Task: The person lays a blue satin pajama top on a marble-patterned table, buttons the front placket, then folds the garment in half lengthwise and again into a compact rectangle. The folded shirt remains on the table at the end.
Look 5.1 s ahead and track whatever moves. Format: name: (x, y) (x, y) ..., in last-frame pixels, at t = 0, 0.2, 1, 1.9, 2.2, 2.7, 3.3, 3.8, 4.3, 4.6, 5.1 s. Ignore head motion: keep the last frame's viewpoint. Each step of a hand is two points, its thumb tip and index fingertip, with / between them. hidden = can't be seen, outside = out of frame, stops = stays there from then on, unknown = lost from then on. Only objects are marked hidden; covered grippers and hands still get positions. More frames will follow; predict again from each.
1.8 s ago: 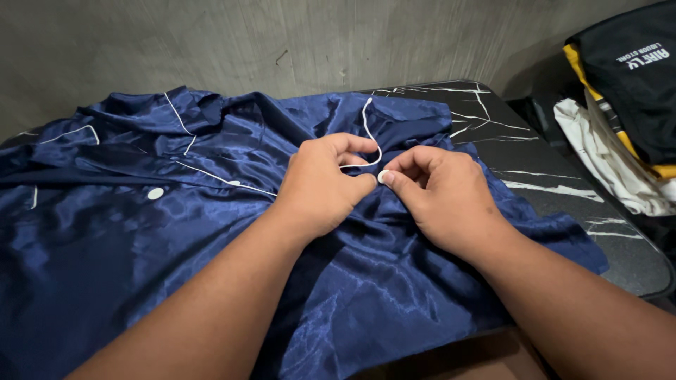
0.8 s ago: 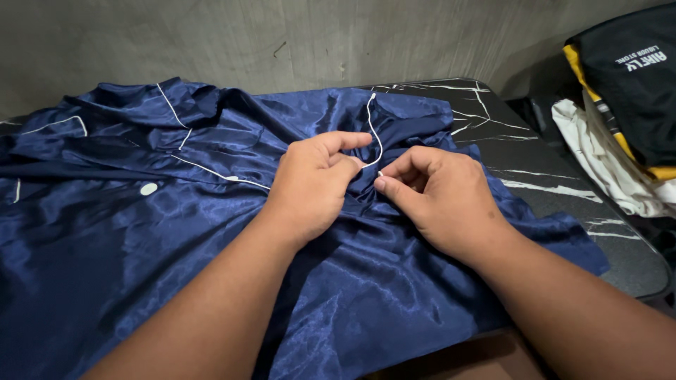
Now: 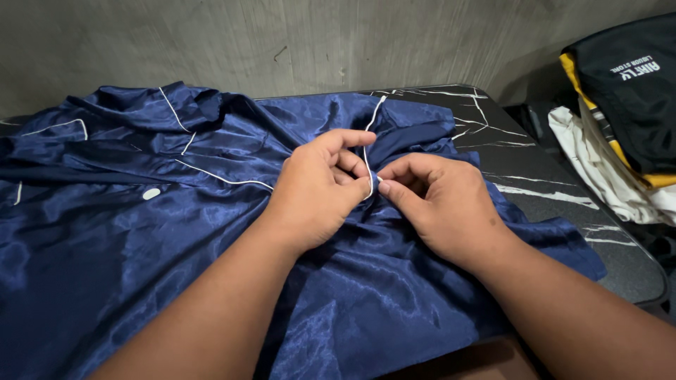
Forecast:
blue satin pajama top: (249, 213) (249, 213) (249, 214) (249, 214) (251, 214) (251, 215) (251, 214) (251, 214) (246, 213) (275, 213) (277, 213)
left hand: (370, 184)/(373, 141) (371, 187)/(377, 141) (370, 181)/(377, 141) (377, 177)/(386, 151) (375, 172)/(373, 148) (372, 169)/(375, 142) (372, 165)/(369, 158) (375, 164)/(376, 157) (365, 165)/(362, 144) (205, 175)/(194, 147) (107, 210)/(79, 185)
right hand: (383, 188)/(382, 181) (386, 186)/(384, 180) (385, 183)/(390, 178) (382, 173)/(392, 185) (390, 168)/(389, 176) (388, 174)/(393, 179) (387, 173)/(390, 178) (390, 170)/(396, 176) (391, 176)/(398, 178) (423, 163)/(428, 158) (394, 167)/(393, 126)

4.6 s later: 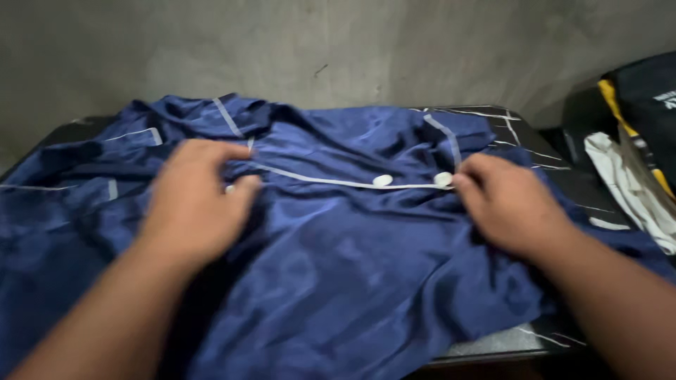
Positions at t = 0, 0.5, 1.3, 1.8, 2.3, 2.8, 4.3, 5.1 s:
blue satin pajama top: (312, 220) (313, 219) (322, 219) (331, 229) (298, 235) (292, 240) (274, 238) (278, 239)
left hand: (252, 180)/(244, 155) (162, 207)/(140, 183) (179, 211)/(191, 172) (243, 202)/(245, 182) (266, 196)/(268, 183) (281, 187)/(277, 185) (276, 195)/(278, 195) (279, 200)/(277, 197)
right hand: (455, 181)/(460, 176) (428, 183)/(428, 144) (404, 236)/(388, 171) (427, 230)/(416, 168) (294, 228)/(296, 208) (298, 220)/(307, 212) (280, 204)/(283, 193) (290, 201)/(289, 170)

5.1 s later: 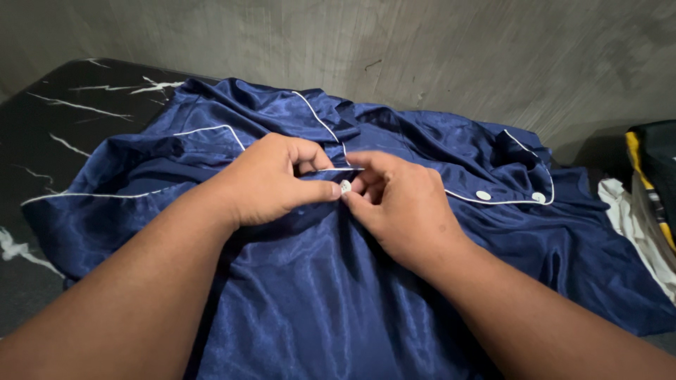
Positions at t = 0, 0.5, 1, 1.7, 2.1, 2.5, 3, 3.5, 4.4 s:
left hand: (336, 192)/(330, 188) (335, 207)/(335, 186) (335, 203)/(333, 187) (337, 201)/(329, 191) (335, 191)/(334, 189) (336, 194)/(335, 192) (339, 170)/(346, 170) (350, 193)/(350, 175) (337, 193)/(333, 180)
right hand: (348, 195)/(349, 162) (349, 199)/(355, 184) (347, 197)/(352, 189) (348, 192)/(352, 167) (349, 196)/(354, 186) (351, 197)/(359, 192) (353, 191)/(364, 189) (357, 187)/(364, 186) (352, 194)/(352, 185)

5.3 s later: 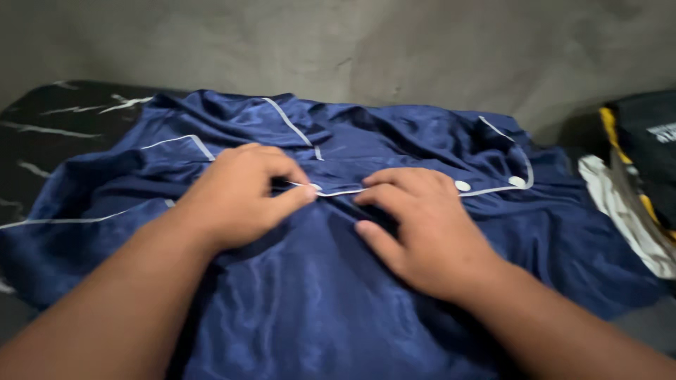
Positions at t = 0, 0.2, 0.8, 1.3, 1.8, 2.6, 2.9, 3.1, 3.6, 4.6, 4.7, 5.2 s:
blue satin pajama top: (317, 234) (333, 240) (353, 253) (353, 223) (346, 209) (337, 228) (352, 242) (347, 243) (369, 252) (359, 232) (356, 235) (343, 253)
left hand: (314, 197)/(304, 186) (297, 210)/(289, 189) outside/(316, 332) (247, 215)/(237, 200) (283, 251)/(287, 193) (131, 19)/outside (274, 188)/(254, 163) (269, 219)/(222, 165) (160, 186)/(121, 147) (307, 171)/(282, 143) (303, 187)/(277, 145) (231, 200)/(185, 164)
right hand: (366, 229)/(365, 201) (420, 243)/(417, 196) (453, 343)/(444, 297) (435, 296)/(418, 227) (443, 273)/(429, 215) (548, 105)/(550, 84) (437, 217)/(449, 184) (444, 238)/(446, 182) (477, 243)/(470, 187) (391, 225)/(385, 172) (391, 236)/(381, 179) (406, 226)/(391, 181)

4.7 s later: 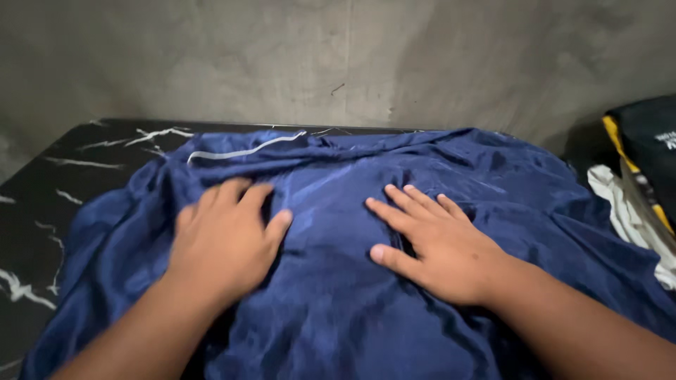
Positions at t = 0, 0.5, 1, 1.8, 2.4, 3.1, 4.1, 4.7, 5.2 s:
blue satin pajama top: (343, 255) (330, 272) (359, 256) (335, 254) (351, 256) (329, 245) (360, 251) (369, 239) (349, 223)
left hand: (292, 212)/(269, 173) (229, 224)/(192, 193) (239, 147)/(222, 101) (246, 188)/(189, 156) (208, 190)/(156, 161) (197, 153)/(154, 131) (180, 152)/(167, 155) (161, 112)/(161, 116) (52, 54)/(69, 63)
right hand: (377, 256)/(370, 200) (385, 247)/(375, 203) (427, 220)/(436, 175) (419, 191)/(451, 159) (419, 196)/(438, 157) (391, 179)/(413, 144) (569, 163)/(574, 166) (585, 104)/(576, 118) (637, 52)/(636, 58)

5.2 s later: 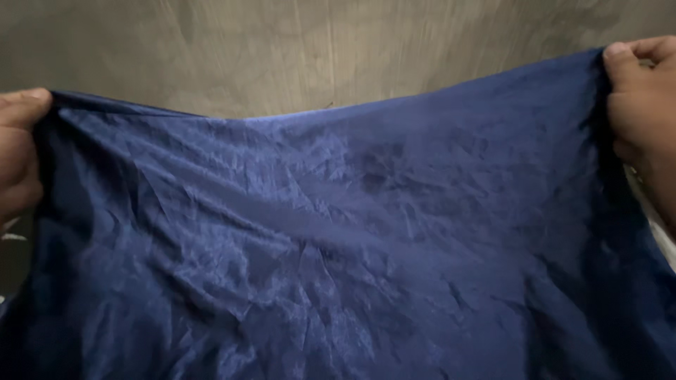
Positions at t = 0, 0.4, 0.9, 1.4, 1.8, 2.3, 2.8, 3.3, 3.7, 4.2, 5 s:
blue satin pajama top: (338, 243) (331, 247) (339, 259) (337, 267) (334, 271) (331, 276) (333, 277) (336, 279) (377, 287) (439, 271) (361, 272)
left hand: (47, 98)/(63, 105) (96, 90)/(104, 97) (170, 164)/(156, 167) (212, 151)/(184, 157) (206, 132)/(203, 124) (196, 151)/(167, 161) (195, 140)/(173, 162) (171, 206)/(151, 194) (363, 83)/(343, 49) (282, 254)/(295, 216) (244, 244)/(241, 186)
right hand: (622, 54)/(623, 59) (585, 88)/(593, 101) (520, 147)/(542, 145) (383, 183)/(379, 156) (334, 209)/(334, 173) (334, 211)/(332, 173) (334, 210)/(334, 173) (318, 218)/(306, 185) (288, 282)/(306, 235) (400, 222)/(437, 218) (488, 213)/(520, 193)

